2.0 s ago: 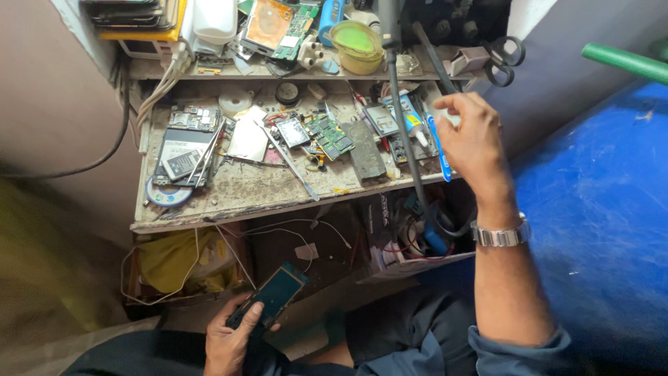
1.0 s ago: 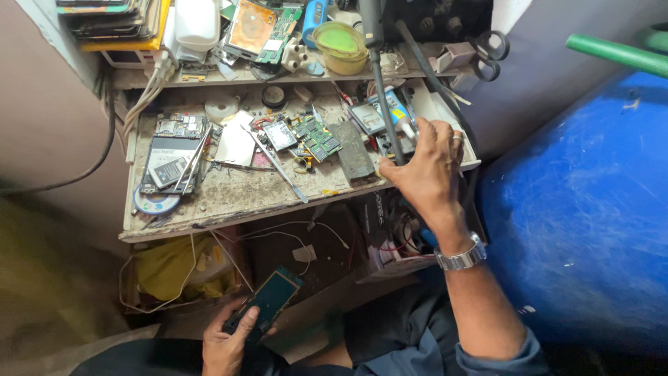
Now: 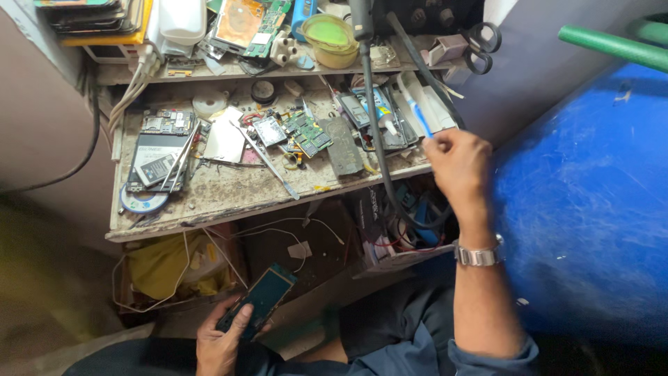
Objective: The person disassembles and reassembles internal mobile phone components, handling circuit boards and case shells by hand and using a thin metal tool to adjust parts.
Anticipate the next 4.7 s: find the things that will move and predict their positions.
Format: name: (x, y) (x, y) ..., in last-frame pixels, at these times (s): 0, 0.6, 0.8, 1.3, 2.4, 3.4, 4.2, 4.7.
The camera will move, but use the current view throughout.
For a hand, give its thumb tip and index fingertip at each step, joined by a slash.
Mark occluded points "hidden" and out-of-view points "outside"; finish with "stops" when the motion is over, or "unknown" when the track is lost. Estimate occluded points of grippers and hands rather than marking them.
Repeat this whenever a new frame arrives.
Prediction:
phone body with teal inner frame: (260, 300) (261, 300) (262, 301) (258, 301) (266, 312) (257, 367) stops
long thin metal tool: (266, 160) (266, 160) (266, 160) (266, 160) (312, 156) (326, 287) (324, 295) (333, 306)
left hand: (249, 309)/(249, 299) (249, 306)/(250, 298) (248, 308)/(249, 297) (245, 309)/(248, 297) (256, 319)/(256, 304) (257, 369)/(246, 356) stops
right hand: (427, 137)/(433, 139) (423, 131)/(432, 129) (393, 142)/(419, 128) (401, 133)/(408, 120) (300, 187)/(296, 174) (277, 344)/(280, 323) (273, 345)/(276, 327) (278, 345)/(286, 326)

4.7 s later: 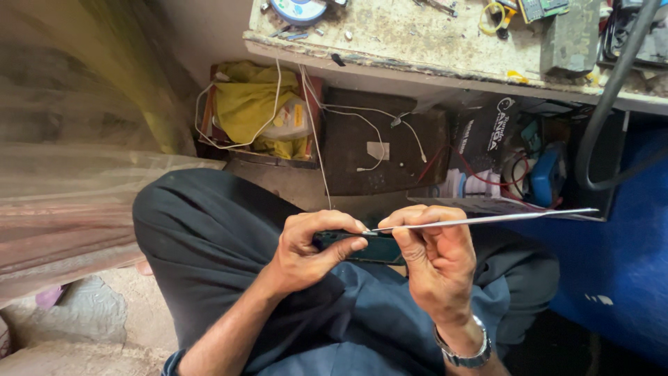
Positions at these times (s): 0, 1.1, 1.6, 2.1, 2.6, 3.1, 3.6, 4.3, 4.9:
phone body with teal inner frame: (363, 247) (366, 238) (355, 217) (356, 210) (356, 198) (340, 199) (326, 184) (366, 204) (372, 216)
black phone screen with copper backing: outside outside outside outside outside hidden hidden (446, 226) (430, 233)
long thin metal tool: (480, 220) (499, 165) outside (468, 1) stops
left hand: (361, 244)/(357, 228) (356, 232)/(353, 218) (344, 210)/(341, 198) (343, 205)/(341, 193) (347, 200)/(339, 178) (330, 195)/(325, 188) (324, 166)/(332, 160) (387, 207)/(374, 171) (373, 217)/(358, 162)
right hand: (397, 234)/(415, 218) (425, 196)/(432, 174) (506, 28)/(515, 3) (474, 49)/(491, 24) outside outside outside (468, 227)/(442, 215) (446, 223)/(424, 194)

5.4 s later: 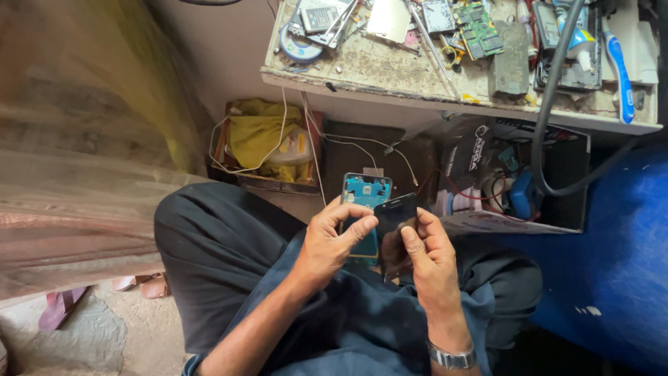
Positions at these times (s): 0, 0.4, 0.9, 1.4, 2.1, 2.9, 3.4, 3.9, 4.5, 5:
phone body with teal inner frame: (363, 214) (358, 221) (361, 224) (362, 222) (354, 211) (360, 212) (349, 213) (340, 222) (322, 176) (334, 192)
black phone screen with copper backing: (397, 236) (399, 227) (376, 223) (370, 221) (372, 210) (358, 208) (347, 209) (338, 219) hidden hidden
left hand: (373, 223)/(373, 219) (357, 220)/(341, 172) (352, 238)/(355, 183) (350, 242)/(355, 184) (343, 230)/(346, 175) (348, 215)/(342, 176) (335, 210)/(336, 176) (316, 192)/(327, 182) (345, 189)/(340, 164) (335, 200)/(364, 177)
right hand: (407, 232)/(406, 210) (414, 226)/(409, 208) (393, 220)/(390, 196) (389, 217)/(387, 194) (392, 206)/(388, 183) (376, 211)/(382, 189) (368, 228)/(365, 211) (364, 242)/(356, 229) (339, 228)/(344, 206) (377, 178)/(363, 171)

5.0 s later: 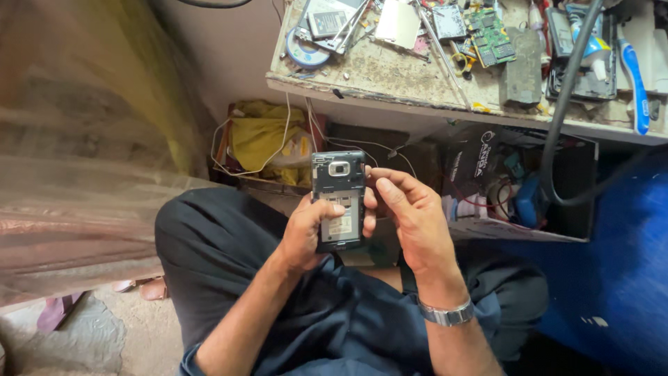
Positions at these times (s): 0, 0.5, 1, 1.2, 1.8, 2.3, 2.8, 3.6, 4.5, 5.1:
phone body with teal inner frame: (339, 201) (339, 207) (341, 212) (342, 214) (340, 215) (342, 217) (343, 222) (317, 207) (318, 199) (321, 203)
green circuit board: (491, 38) (491, 38) (491, 38) (491, 38) (491, 38) (491, 38) (491, 38) (491, 38) (542, 4) hidden
left hand: (340, 208)/(369, 184) (339, 218)/(364, 207) (340, 225)/(366, 215) (342, 228)/(367, 216) (338, 227)/(366, 216) (340, 230)/(367, 221) (339, 236)/(365, 226) (316, 201)/(342, 181) stops
right hand: (383, 186)/(369, 179) (373, 186)/(365, 183) (369, 188)/(362, 190) (369, 188)/(363, 189) (371, 189)/(364, 192) (369, 192)/(366, 195) (368, 196)/(367, 202) (506, 106)/(508, 104) (535, 28)/(537, 7) (479, 67)/(487, 28)

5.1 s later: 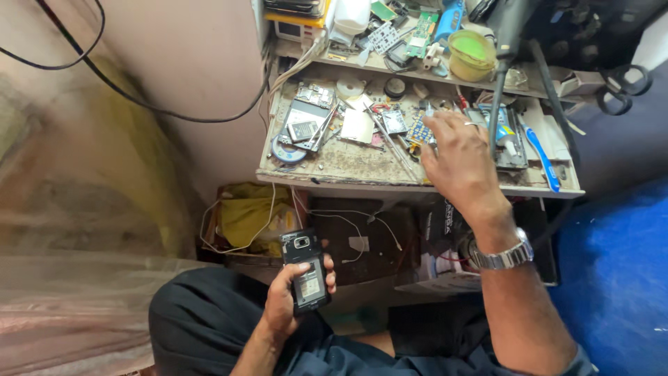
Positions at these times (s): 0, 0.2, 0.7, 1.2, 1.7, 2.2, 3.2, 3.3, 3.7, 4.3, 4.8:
phone body with teal inner frame: (306, 270) (306, 272) (305, 271) (301, 269) (301, 270) (301, 270) (347, 257) (353, 251) (347, 258) stops
green circuit board: hidden hidden hidden (458, 122) (458, 122) (458, 122) (458, 122) (442, 124) (496, 75) (422, 129) (422, 129)
blue keypad circuit board: (421, 129) (418, 136) (432, 118) (400, 125) stops
left hand: (304, 265)/(323, 243) (304, 267)/(324, 244) (305, 266)/(323, 243) (301, 267)/(322, 242) (302, 268)/(320, 244) (303, 270)/(322, 245) (348, 252)/(372, 247) (351, 248)/(372, 235) (344, 255)/(368, 241) (343, 251)/(369, 252) (344, 251)/(368, 251)
right hand: (426, 149)/(427, 120) (428, 150)/(416, 121) (445, 114)/(426, 94) (499, 135)/(495, 130) (450, 137)/(464, 127) (465, 135)/(483, 129) (438, 142)/(444, 120) (431, 153)/(437, 127) (506, 92)/(506, 75) (514, 151)/(522, 131) (517, 162)/(525, 140)

